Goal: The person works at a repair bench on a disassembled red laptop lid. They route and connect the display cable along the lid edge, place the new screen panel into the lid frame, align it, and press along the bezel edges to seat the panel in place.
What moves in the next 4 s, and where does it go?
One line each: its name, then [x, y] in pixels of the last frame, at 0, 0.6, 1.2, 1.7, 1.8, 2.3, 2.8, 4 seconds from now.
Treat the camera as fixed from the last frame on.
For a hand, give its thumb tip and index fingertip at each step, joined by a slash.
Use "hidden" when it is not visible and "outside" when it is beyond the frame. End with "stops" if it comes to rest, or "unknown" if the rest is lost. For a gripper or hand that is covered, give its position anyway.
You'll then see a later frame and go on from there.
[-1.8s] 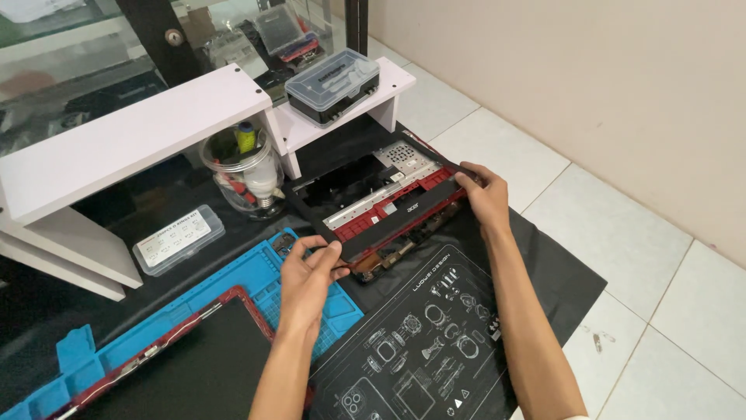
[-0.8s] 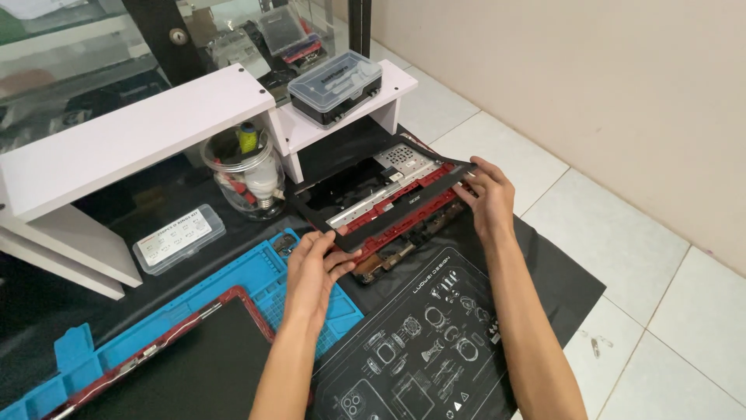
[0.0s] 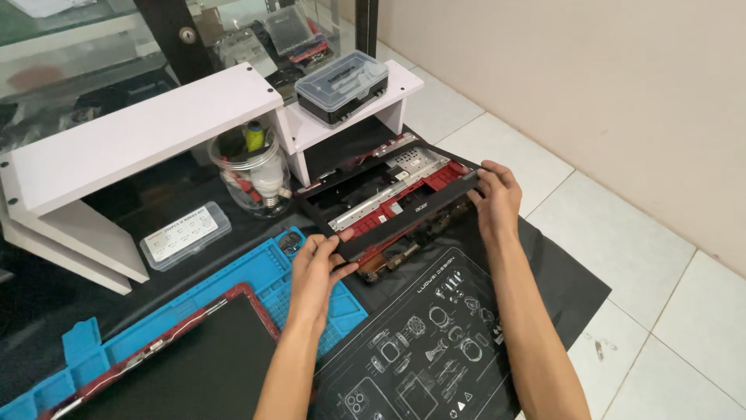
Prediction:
black Acer screen bezel: [389, 196] [379, 216] [190, 347] [169, 386] [170, 389] [171, 392] [171, 400] [171, 405]
left hand: [332, 238]/[329, 250] [299, 288]/[296, 295] outside outside outside outside outside outside
right hand: [483, 172]/[484, 163] [483, 170]/[456, 153] [312, 290]/[307, 287] [283, 316]/[279, 300] [283, 319]/[280, 300] [285, 326]/[283, 304] [282, 341]/[279, 314] [281, 347]/[280, 318]

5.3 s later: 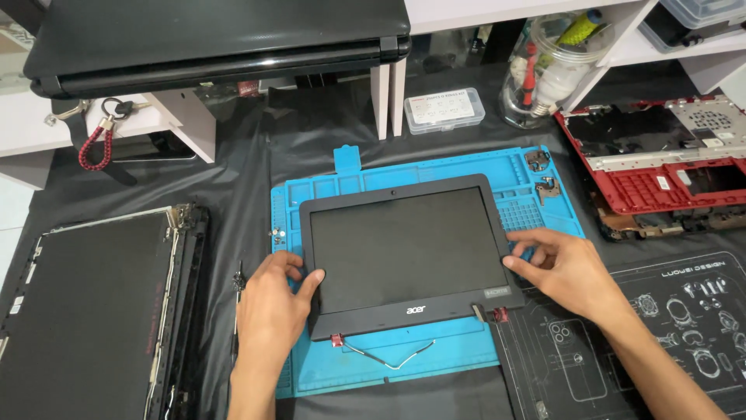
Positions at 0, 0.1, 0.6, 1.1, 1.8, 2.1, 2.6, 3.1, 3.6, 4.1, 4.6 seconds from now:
black Acer screen bezel: [406, 253] [406, 252] [404, 246] [407, 247] [415, 246] [411, 246] [405, 271] [405, 272] [403, 272] [405, 274] [409, 275]
red laptop lid with screen panel: [406, 254] [406, 254] [405, 246] [409, 246] [416, 245] [411, 246] [405, 271] [405, 272] [406, 272] [411, 273] [418, 274]
left hand: [317, 274]/[295, 267] [314, 265]/[298, 266] [311, 253]/[303, 250] [308, 251]/[315, 253] [315, 252]/[301, 275] [300, 246]/[304, 260] [276, 238]/[299, 242] [267, 236]/[288, 237] [302, 220]/[300, 230] [339, 207]/[328, 220] [381, 197]/[369, 208]
right hand: [510, 263]/[512, 239] [510, 263]/[511, 240] [519, 259]/[520, 238] [520, 244]/[512, 237] [523, 241]/[511, 238] [521, 240]/[511, 244] [516, 247]/[505, 250] [516, 250]/[506, 252] [511, 251]/[502, 250] stops

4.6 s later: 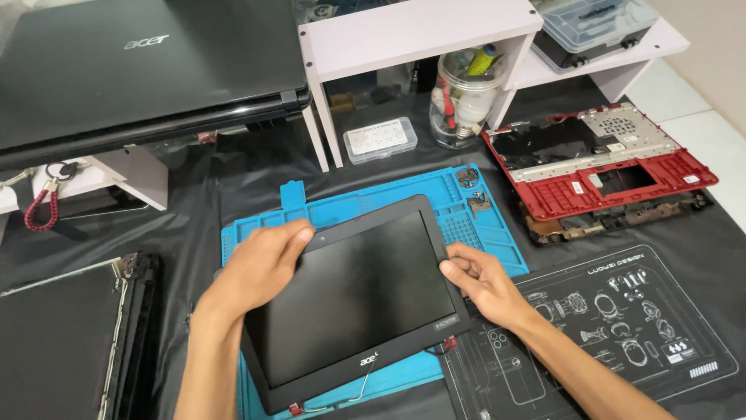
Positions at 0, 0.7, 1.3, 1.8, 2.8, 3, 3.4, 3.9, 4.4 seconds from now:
left hand: [309, 232]/[301, 243] [361, 214]/[349, 226] [401, 204]/[388, 215] [421, 196]/[409, 204] [442, 215]/[430, 217] [444, 234]/[435, 228] [443, 242]/[436, 233] [431, 239]/[426, 234] [434, 229]/[427, 225]
right hand: [444, 267]/[438, 266] [441, 268]/[448, 275] [441, 268]/[443, 273] [440, 269]/[445, 275] [440, 268]/[448, 277] [440, 268]/[451, 277] [440, 268]/[449, 277] [439, 285]/[453, 298] [447, 298]/[471, 329]

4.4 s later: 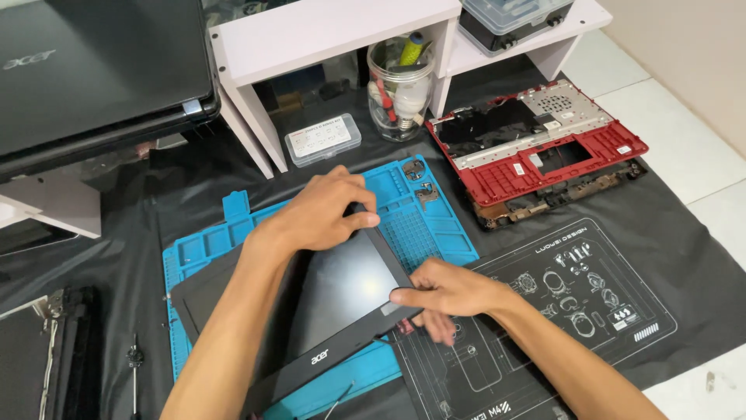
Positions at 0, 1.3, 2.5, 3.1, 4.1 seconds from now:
black Acer screen bezel: [294, 310] [300, 305] [271, 299] [268, 296] [278, 294]
red laptop lid with screen panel: [294, 310] [300, 305] [271, 299] [268, 296] [278, 294]
left hand: [375, 225]/[368, 221] [368, 336]/[365, 311] [349, 322]/[339, 306] [340, 319]/[335, 303] [337, 327]/[329, 311]
right hand: [396, 294]/[425, 321] [406, 276]/[432, 304] [381, 299]/[367, 291] [374, 306]/[373, 290] [379, 315]/[389, 299]

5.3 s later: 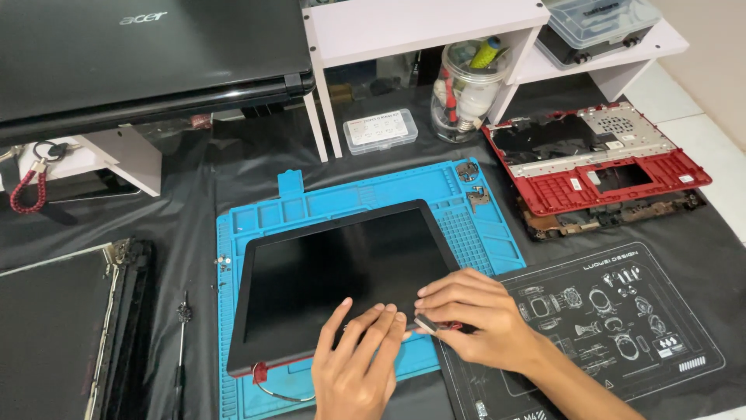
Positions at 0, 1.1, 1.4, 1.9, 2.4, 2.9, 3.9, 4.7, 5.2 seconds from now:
black Acer screen bezel: [345, 279] [329, 278] [320, 281] [332, 280] [335, 275] [331, 273] [329, 282] [331, 293] [342, 296]
red laptop lid with screen panel: [345, 279] [329, 278] [320, 281] [332, 280] [335, 275] [331, 273] [329, 282] [331, 293] [342, 296]
left hand: [402, 332]/[398, 316] [343, 331]/[345, 309] [340, 333]/[338, 312] [329, 339]/[326, 318] [234, 384]/[253, 335] [282, 359]/[275, 338] [245, 366]/[238, 350] [237, 379]/[231, 364] [250, 359]/[247, 345]
right hand: [429, 326]/[427, 313] [402, 322]/[382, 297] [410, 310]/[380, 292] [397, 327]/[370, 305] [379, 325]/[351, 302] [382, 320]/[351, 299] [345, 340]/[308, 316] [315, 361]/[279, 339] [312, 380]/[292, 358]

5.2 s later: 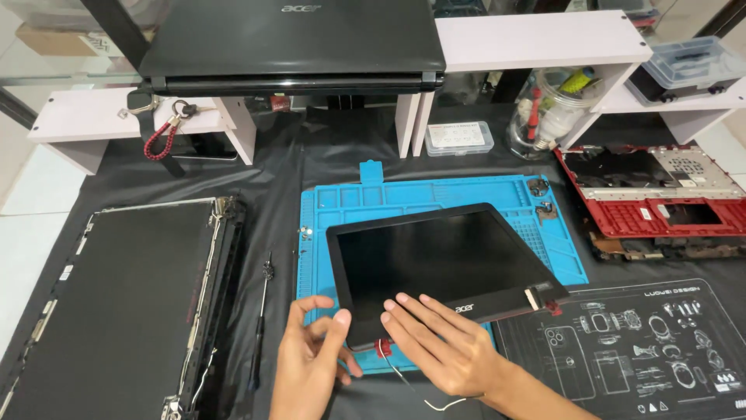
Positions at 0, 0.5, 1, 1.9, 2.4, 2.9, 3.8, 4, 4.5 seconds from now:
black Acer screen bezel: [434, 271] [442, 269] [436, 281] [441, 259] [439, 282] [442, 289] [456, 253] [449, 247] [434, 242]
red laptop lid with screen panel: [434, 271] [442, 269] [436, 281] [441, 259] [439, 282] [442, 289] [456, 253] [449, 247] [434, 242]
left hand: [342, 312]/[333, 304] [345, 288]/[359, 313] [333, 224]/[342, 230] [343, 175]/[351, 192] [404, 210]/[385, 223] [450, 220]/[428, 227] [400, 196]/[370, 172] [374, 215]/[364, 220] [357, 219]/[350, 228]
right hand: [405, 335]/[393, 312] [408, 342]/[395, 315] [412, 360]/[395, 328] [534, 226]/[519, 220] [519, 233]/[498, 236] [514, 240]/[495, 245] [541, 227]/[520, 228] [542, 230]/[519, 230] [536, 233]/[512, 227]

